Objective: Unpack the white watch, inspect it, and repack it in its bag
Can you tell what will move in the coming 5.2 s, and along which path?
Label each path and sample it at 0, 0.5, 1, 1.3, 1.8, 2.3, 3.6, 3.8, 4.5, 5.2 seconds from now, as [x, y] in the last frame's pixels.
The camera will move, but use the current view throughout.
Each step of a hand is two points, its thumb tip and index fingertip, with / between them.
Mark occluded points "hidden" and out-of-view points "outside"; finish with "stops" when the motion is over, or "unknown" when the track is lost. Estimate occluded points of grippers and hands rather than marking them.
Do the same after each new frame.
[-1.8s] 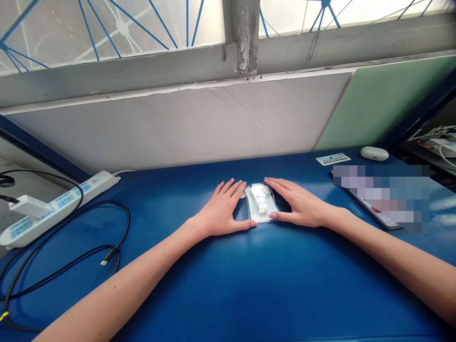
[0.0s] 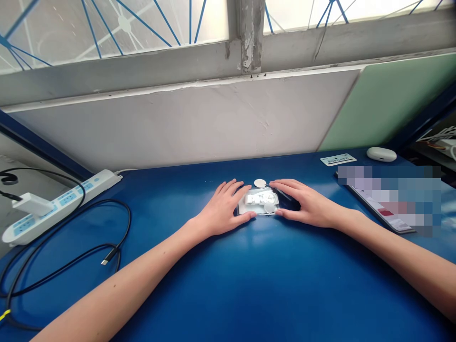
left hand: [256, 216]/[252, 188] [257, 217]/[251, 188] [257, 216]/[249, 188] [255, 219]/[248, 188] [254, 222]/[248, 188] [247, 202]/[248, 192] [252, 214]/[251, 188] [252, 219]/[249, 187] [253, 221]/[249, 188] [255, 223]/[249, 186]
right hand: [278, 214]/[267, 186] [282, 210]/[272, 186] [282, 210]/[273, 186] [284, 210]/[276, 183] [285, 211]/[275, 186] [284, 205]/[270, 193] [281, 216]/[273, 185] [282, 217]/[272, 185] [284, 216]/[272, 184] [286, 184]/[275, 182]

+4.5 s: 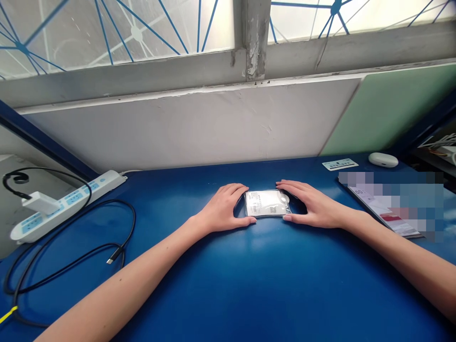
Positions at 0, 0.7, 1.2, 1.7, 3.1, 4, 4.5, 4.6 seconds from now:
right hand: [286, 219]/[275, 187] [289, 187]/[277, 186] [276, 204]/[269, 192] [282, 200]/[270, 188] [285, 198]/[278, 197] [283, 212]/[272, 203] [279, 211]/[272, 207] [281, 208]/[273, 203]

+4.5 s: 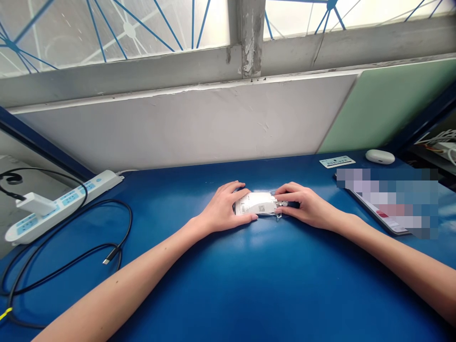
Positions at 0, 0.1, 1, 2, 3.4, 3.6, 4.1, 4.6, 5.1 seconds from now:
right hand: [276, 209]/[269, 205] [278, 206]/[269, 201] [277, 205]/[273, 201] [278, 206]/[272, 200] [285, 202]/[278, 196] [284, 204]/[277, 195] [279, 210]/[269, 195] [283, 209]/[276, 197] [280, 208]/[270, 194]

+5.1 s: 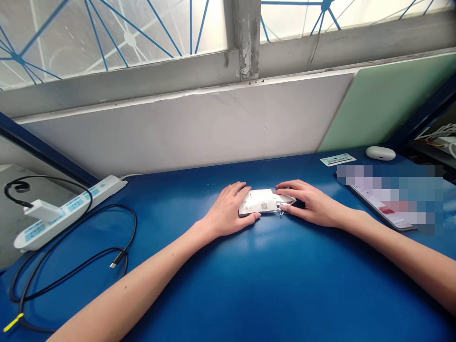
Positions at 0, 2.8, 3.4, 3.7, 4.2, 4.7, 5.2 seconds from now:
white wristwatch: [284, 199] [283, 200] [283, 200] [287, 198] [279, 195] [294, 161] [282, 192]
right hand: [282, 208]/[272, 194] [282, 209]/[273, 196] [282, 209]/[274, 197] [286, 206]/[280, 197] [284, 199]/[276, 193] [304, 173]/[294, 169] [289, 198]/[275, 187]

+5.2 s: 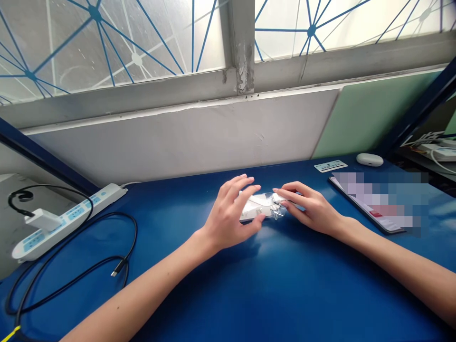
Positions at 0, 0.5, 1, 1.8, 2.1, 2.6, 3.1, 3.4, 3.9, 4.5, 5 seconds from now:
white wristwatch: [278, 198] [266, 169] [253, 181] [254, 184] [254, 183] [257, 182] [259, 185] [259, 184] [270, 166] [251, 178] [246, 184]
left hand: [261, 213]/[260, 189] [264, 198]/[272, 211] [262, 194]/[273, 206] [261, 198]/[274, 207] [261, 197]/[273, 206] [256, 191]/[271, 201] [271, 205]/[277, 209] [269, 204]/[276, 210] [251, 192]/[275, 191] [255, 186]/[261, 184] [260, 192]/[263, 198]
right hand: [285, 203]/[272, 193] [255, 166]/[259, 177] [251, 164]/[235, 171] [255, 162]/[237, 174] [255, 167]/[236, 170] [250, 162]/[246, 170] [247, 172]/[235, 172] [248, 172]/[234, 171] [276, 146]/[263, 153] [251, 165]/[247, 168] [245, 174]/[243, 177]

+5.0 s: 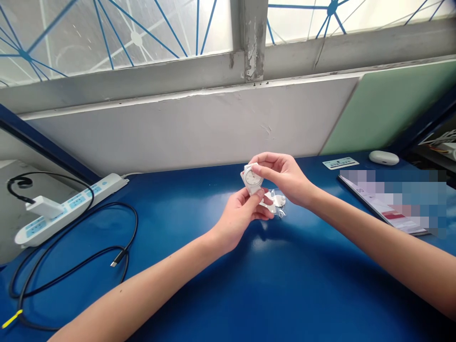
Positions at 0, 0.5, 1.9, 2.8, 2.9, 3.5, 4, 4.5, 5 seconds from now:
white wristwatch: [252, 179] [252, 179] [265, 184] [264, 182] [261, 180] [274, 203] [285, 194] [291, 193] [289, 196]
left hand: [267, 188]/[269, 193] [268, 189]/[273, 197] [279, 198]/[288, 211] [267, 193]/[278, 203] [265, 190]/[274, 199] [263, 209]/[274, 204] [262, 214]/[263, 199] [258, 213]/[261, 194] [256, 213]/[259, 193]
right hand: [252, 167]/[249, 171] [248, 171]/[241, 166] [274, 141]/[244, 165] [260, 155]/[245, 171] [260, 167]/[248, 170] [288, 212]/[277, 202] [298, 199]/[289, 191] [304, 200]/[296, 196] [303, 200]/[296, 195]

